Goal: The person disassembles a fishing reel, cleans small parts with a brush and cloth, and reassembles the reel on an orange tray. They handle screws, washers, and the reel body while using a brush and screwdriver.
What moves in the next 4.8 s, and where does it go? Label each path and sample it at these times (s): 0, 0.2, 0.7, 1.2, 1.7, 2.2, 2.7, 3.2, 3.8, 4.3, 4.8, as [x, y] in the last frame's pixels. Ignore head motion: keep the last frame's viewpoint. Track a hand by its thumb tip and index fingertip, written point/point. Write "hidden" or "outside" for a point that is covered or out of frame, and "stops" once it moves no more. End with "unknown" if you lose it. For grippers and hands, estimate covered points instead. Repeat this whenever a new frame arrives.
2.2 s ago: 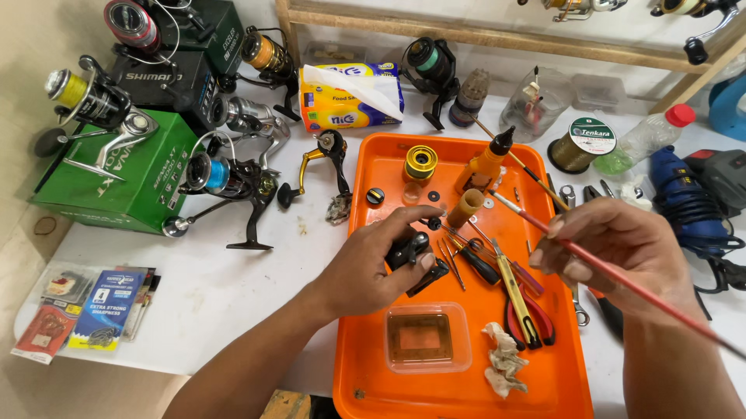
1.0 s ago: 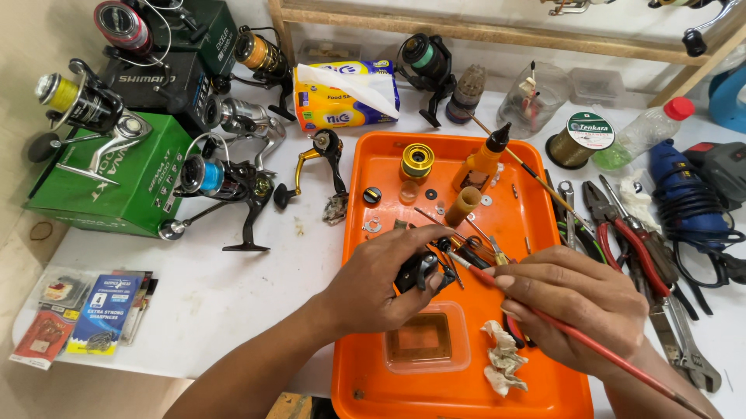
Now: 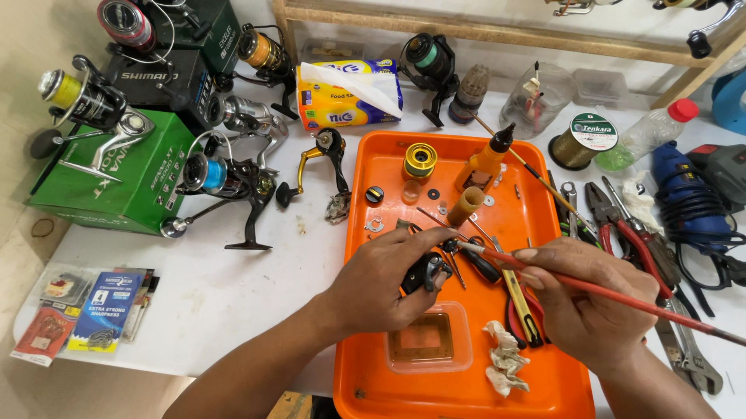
red-handled paintbrush: [597, 291] [599, 285] [587, 255] [552, 194] [528, 191] [603, 205] [585, 238] [586, 274] [569, 318] [554, 314] [572, 317]
black reel rotor with bail wire: [424, 272] [420, 264] [390, 221] [390, 232] [407, 250] [409, 250] [417, 264] [420, 267] [417, 269] [410, 284] [408, 293]
left hand: [436, 279]/[457, 234] [436, 267]/[449, 225] [385, 197]/[385, 158] [398, 213]/[405, 178] [423, 241]/[432, 207] [428, 249]/[437, 213] [429, 255]/[447, 225] [426, 255]/[449, 227] [431, 253]/[441, 221] [424, 254]/[446, 228] [426, 276]/[463, 246]
right hand: [531, 269]/[535, 255] [545, 266]/[540, 257] [538, 246]/[532, 241] [523, 190]/[516, 193] [501, 189]/[496, 188] [560, 192]/[549, 192] [559, 238]/[536, 234] [544, 269]/[526, 258] [526, 306]/[509, 275] [519, 287]/[502, 274] [535, 309]/[521, 284]

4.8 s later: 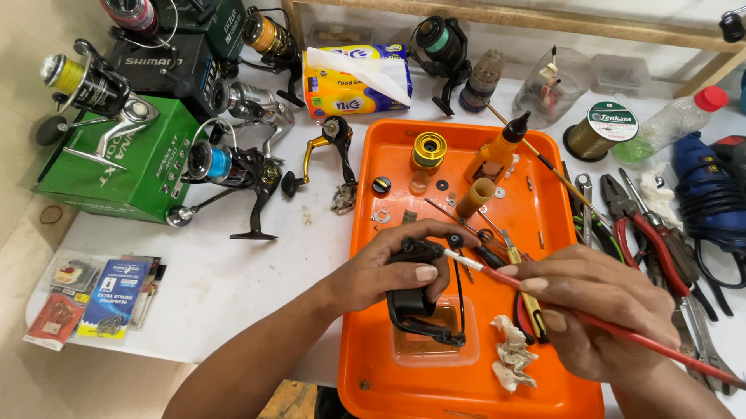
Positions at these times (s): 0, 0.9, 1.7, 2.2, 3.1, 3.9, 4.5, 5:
red-handled paintbrush: [589, 318] [564, 331] [560, 332] [568, 317] [505, 222] [560, 218] [592, 219] [576, 232]
black reel rotor with bail wire: [416, 289] [422, 307] [423, 302] [425, 300] [348, 210] [369, 218] [337, 203] [349, 228]
left hand: [435, 271]/[473, 241] [448, 299]/[481, 265] [448, 291]/[473, 256] [452, 291]/[471, 254] [346, 200]/[352, 162] [380, 188]/[380, 178] [351, 180]/[343, 164] [367, 194]/[373, 187]
right hand: [550, 308]/[535, 282] [503, 319]/[492, 293] [509, 318]/[494, 291] [518, 301]/[489, 289] [495, 228]/[468, 217] [544, 234]/[521, 215] [564, 248]/[544, 198] [520, 261]/[527, 217]

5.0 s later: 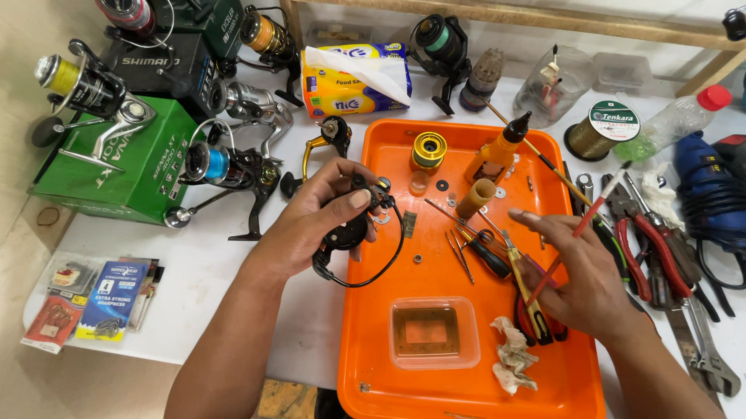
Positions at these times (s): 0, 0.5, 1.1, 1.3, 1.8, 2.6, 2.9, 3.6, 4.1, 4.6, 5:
red-handled paintbrush: [577, 233] [535, 259] [548, 247] [563, 236] [552, 231] [521, 230] [514, 253] [599, 220] [569, 223] [504, 283] [478, 296]
black reel rotor with bail wire: [347, 228] [289, 187] [275, 183] [312, 199] [395, 236] [387, 234] [383, 228] [381, 229] [369, 221] [382, 223] [358, 211]
small black-handled screwdriver: [487, 256] [487, 256] [487, 256] [487, 256] [487, 256] [484, 245] [480, 257] [549, 226] [540, 227] [531, 235] [531, 235]
left hand: [366, 194]/[372, 187] [244, 136]/[293, 135] [220, 128]/[280, 135] [295, 153]/[327, 158] [427, 244]/[415, 215] [416, 237]/[411, 216] [411, 229]/[408, 211] [409, 229]/[404, 207] [396, 225]/[391, 203] [412, 221]/[401, 204] [387, 196]/[379, 186]
right hand: [520, 261]/[527, 218] [492, 281]/[487, 250] [504, 253]/[497, 234] [516, 240]/[515, 220] [505, 249]/[511, 225] [487, 264]/[510, 257] [483, 278]/[507, 270] [552, 244]/[574, 244] [523, 231]/[536, 225] [469, 370]/[460, 275] [452, 355]/[437, 285]

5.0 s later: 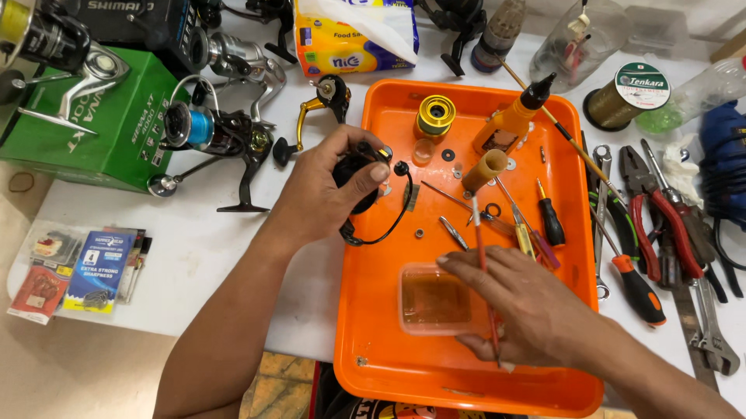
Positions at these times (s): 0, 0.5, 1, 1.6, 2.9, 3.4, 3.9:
red-handled paintbrush: [485, 277] [537, 250] [492, 311] [574, 230] [582, 210] [532, 215] [539, 212]
black reel rotor with bail wire: [357, 183] [341, 183] [396, 233] [403, 274] stops
clear plastic tub of brown liquid: [443, 299] [480, 280] [449, 335] [451, 344] stops
small flat dark rectangular piece: [411, 198] [411, 198] [411, 198] [411, 198] [413, 173] [406, 189] [406, 189]
left hand: [389, 167]/[380, 155] [357, 151]/[363, 145] [435, 251]/[419, 222] [440, 298]/[440, 246] [404, 172]/[405, 172] [387, 156]/[400, 145] [357, 135]/[359, 120]
right hand: [454, 337]/[441, 264] [491, 327]/[491, 239] [460, 393]/[447, 297] [515, 281]/[521, 215] [528, 239]/[536, 210] [499, 236]/[515, 227] [515, 227]/[525, 227]

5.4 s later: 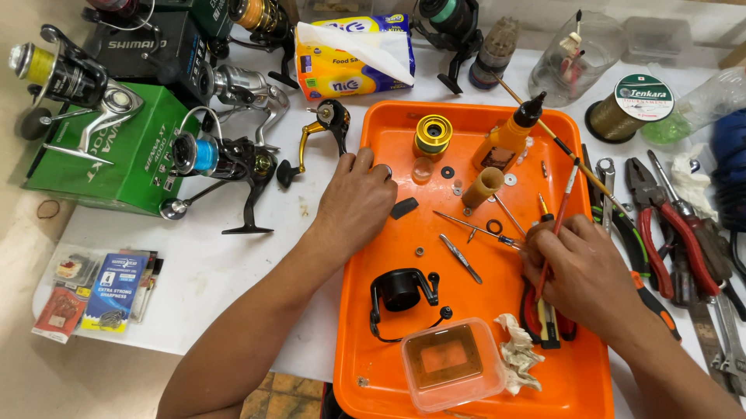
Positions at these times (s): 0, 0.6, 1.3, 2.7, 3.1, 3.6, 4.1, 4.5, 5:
red-handled paintbrush: [556, 230] [546, 230] [538, 222] [522, 240] [515, 236] [508, 242] [511, 223] [522, 175] [538, 176]
tiny metal reel part: hidden [379, 177] [437, 228] [458, 254] [460, 255] [458, 260] [460, 244] [475, 204] [484, 194]
left hand: [369, 191]/[373, 201] [371, 180]/[380, 176] [430, 219]/[438, 198] [453, 256]/[447, 259] [454, 257]/[449, 261] [447, 260]/[448, 262] [455, 246]/[447, 250] [466, 207]/[462, 206] [474, 197]/[472, 201]
right hand: [527, 250]/[544, 257] [510, 253]/[532, 247] [487, 246]/[498, 238] [473, 259]/[473, 252] [465, 259]/[469, 254] [481, 266]/[475, 271] [466, 249]/[470, 244] [492, 213]/[489, 202] [493, 202]/[494, 194]

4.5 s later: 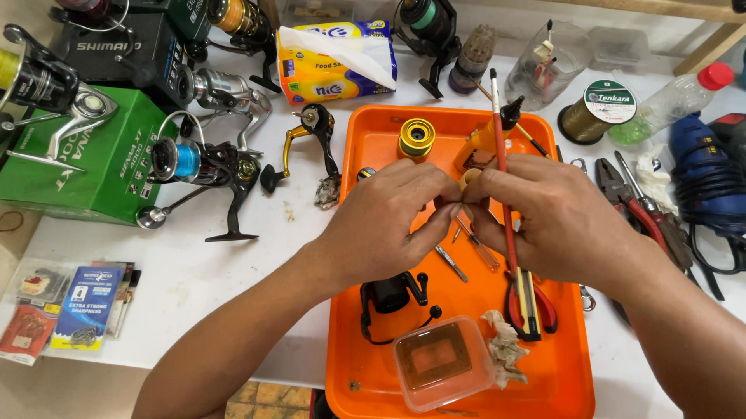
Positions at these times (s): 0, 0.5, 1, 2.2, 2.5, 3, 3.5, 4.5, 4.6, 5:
red-handled paintbrush: [504, 175] [519, 174] [508, 176] [561, 174] [621, 194] [640, 219] [618, 217] [648, 214] stops
tan cylindrical grease tube: [470, 180] [470, 180] [470, 180] [470, 180] [470, 180] [476, 172] [436, 185] stops
yellow utility knife: [527, 297] [527, 297] [527, 297] [527, 297] [527, 297] [527, 297] [527, 297] [516, 244] [518, 244] [530, 251]
small red-handled pliers: [532, 304] [532, 304] [532, 304] [532, 304] [532, 304] [532, 304] [532, 304] [512, 321] [508, 324] [532, 321]
tiny metal reel part: [460, 203] [470, 193] [462, 195] [506, 193] [560, 204] [582, 222] [565, 221] [588, 218] stops
left hand: [453, 206]/[449, 205] [461, 196]/[459, 200] [455, 197]/[453, 202] [415, 182]/[404, 189] [447, 211]/[443, 162] [453, 196]/[473, 146] [423, 202]/[438, 157] [513, 311]/[526, 315] [506, 307]/[523, 314] [511, 318]/[542, 322]
right hand: [476, 212]/[474, 201] [478, 200]/[479, 192] [471, 206]/[472, 194] [510, 195]/[519, 200] [563, 207]/[571, 209] [590, 222]/[589, 230] [571, 226]/[574, 224] [599, 223]/[601, 222] stops

